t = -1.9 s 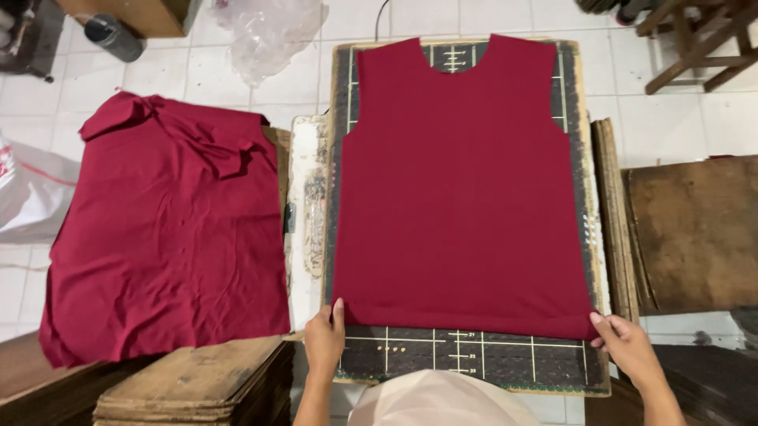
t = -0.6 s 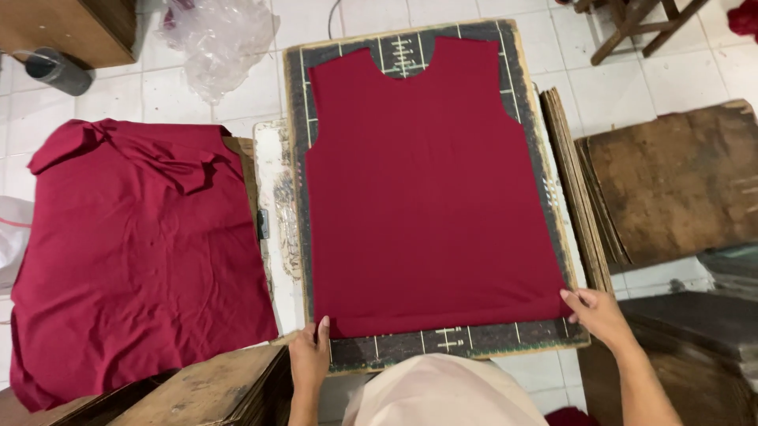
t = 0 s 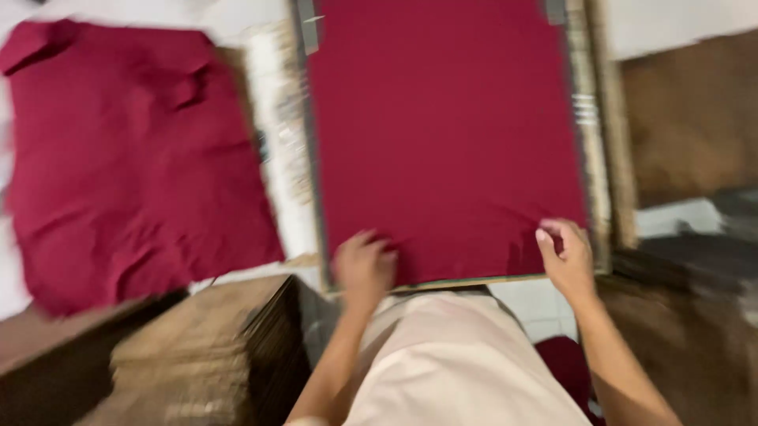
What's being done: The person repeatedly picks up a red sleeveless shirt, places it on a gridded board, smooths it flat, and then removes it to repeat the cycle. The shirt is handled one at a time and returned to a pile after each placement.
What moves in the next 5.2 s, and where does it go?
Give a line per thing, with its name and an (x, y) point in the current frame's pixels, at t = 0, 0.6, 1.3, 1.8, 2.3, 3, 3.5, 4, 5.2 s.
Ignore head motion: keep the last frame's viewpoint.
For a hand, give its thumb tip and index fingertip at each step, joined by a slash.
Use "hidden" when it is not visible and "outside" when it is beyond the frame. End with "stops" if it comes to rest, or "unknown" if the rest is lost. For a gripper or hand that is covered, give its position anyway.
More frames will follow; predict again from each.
left hand: (393, 255)/(382, 244) (378, 288)/(339, 264) (449, 199)/(437, 156) (344, 44)/(315, 12) outside outside (379, 117)/(338, 99) (398, 274)/(355, 254) (538, 257)/(499, 224)
right hand: (534, 237)/(538, 224) (488, 191)/(492, 160) (505, 73)/(508, 43) outside outside outside (421, 30)/outside (535, 214)/(552, 184) (639, 203)/(620, 198)

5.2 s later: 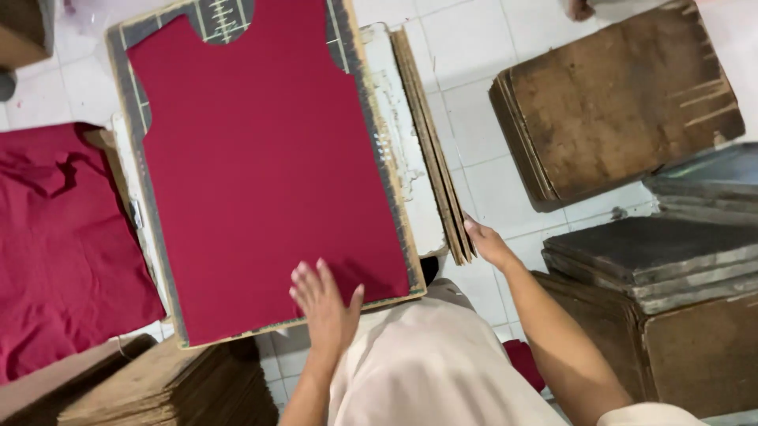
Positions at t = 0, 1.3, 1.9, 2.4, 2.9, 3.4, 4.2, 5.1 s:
black gridded board: (436, 148) (461, 175) (497, 43) (334, 123) (272, 164) (271, 166) (252, 164) (316, 156)
left hand: (362, 290)/(318, 264) (372, 251)/(360, 265) (344, 259)/(346, 249) (197, 290)/(202, 291) (185, 307)/(192, 314) (182, 325)/(182, 311) (209, 355)/(168, 319) (157, 332)/(149, 318)
right hand: (467, 222)/(464, 216) (545, 308)/(532, 324) (499, 229)/(485, 229) unknown

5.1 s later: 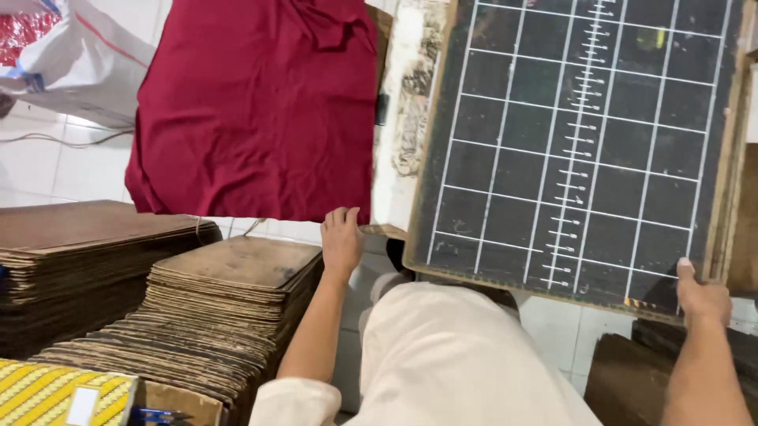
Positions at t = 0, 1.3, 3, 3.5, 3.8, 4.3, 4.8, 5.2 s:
red sleeveless shirt: (261, 101) (247, 1) outside outside outside outside (581, 28) (573, 72)
black gridded board: (583, 128) (589, 111) stops
left hand: (358, 228)/(359, 211) (458, 83)/(401, 116) unknown
right hand: (686, 258)/(703, 283) (718, 172)/outside outside unknown

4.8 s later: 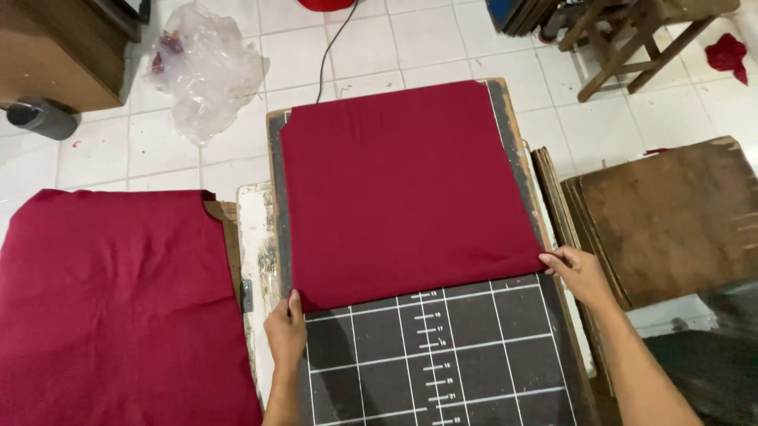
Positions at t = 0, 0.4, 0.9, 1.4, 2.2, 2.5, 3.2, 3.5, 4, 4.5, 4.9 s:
red sleeveless shirt: (400, 183) (406, 225) (414, 237) (417, 248) (414, 257) (414, 257) (416, 266) (414, 269) (419, 280) stops
left hand: (295, 294)/(296, 319) (299, 353)/(302, 376) (307, 377)/(307, 402) (309, 390)/(305, 419) (305, 398)/outside (306, 403)/outside (309, 414)/outside (308, 419)/outside (438, 423)/(432, 389) (310, 376)/(275, 354) (345, 281)/(317, 259)
right hand: (544, 256)/(547, 266) (558, 319)/(558, 329) (570, 344)/(578, 360) (570, 358)/(594, 376) (569, 368)/(588, 389) (570, 373)/(590, 395) (569, 378)/(593, 401) (567, 380)/(583, 400) (481, 386)/(483, 357) (473, 367)/(465, 330) (482, 264)/(481, 234)

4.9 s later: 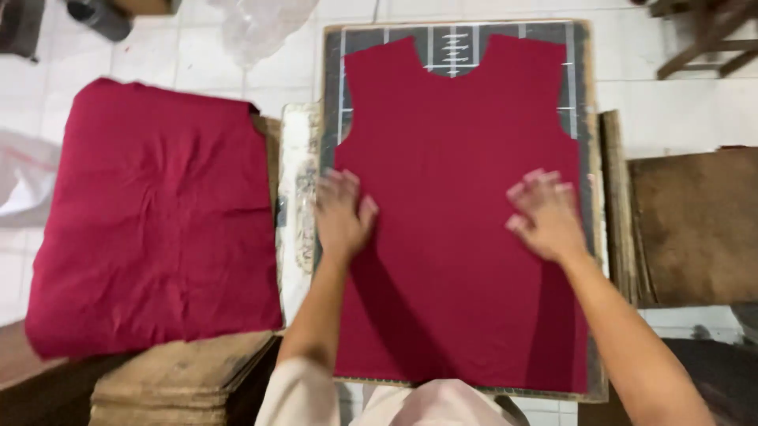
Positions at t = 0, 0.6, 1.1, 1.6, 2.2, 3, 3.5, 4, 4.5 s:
black gridded board: hidden hidden hidden (603, 236) (622, 241) (632, 308) outside (588, 204) (459, 210)
left hand: (372, 209)/(349, 183) (378, 237)/(348, 212) (376, 316)/(343, 282) (418, 326)/(384, 301) (594, 365)/(595, 328) (669, 383)/(672, 402) (631, 409)/(630, 381) (366, 325)/(374, 320) (314, 320)/(306, 342)
right hand: (512, 217)/(518, 188) (525, 219)/(556, 195) (608, 346)/(631, 329) (616, 326)/(605, 325) (639, 344)/(634, 352) (694, 419)/(670, 425) outside/(749, 368) outside/(752, 344) (636, 342)/(623, 360)

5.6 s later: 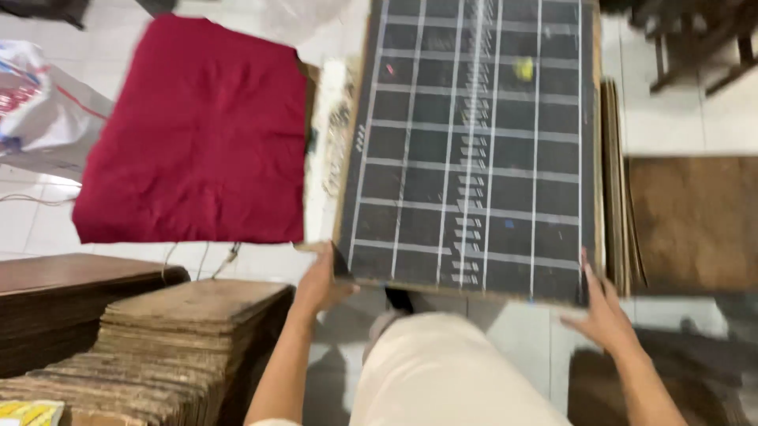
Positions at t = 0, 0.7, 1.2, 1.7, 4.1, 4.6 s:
red sleeveless shirt: (199, 136) (199, 136) (208, 133) (206, 135) (528, 72) (470, 11)
black gridded board: (474, 133) (480, 148) (503, 146) (514, 145) (466, 215) (466, 215)
left hand: (356, 283)/(327, 237) (361, 288)/(332, 242) (287, 239)/(289, 237) (281, 225)/(277, 228) outside outside
right hand: (559, 309)/(591, 255) (549, 303)/(590, 260) (606, 261)/(609, 298) (609, 274)/(621, 298) unknown

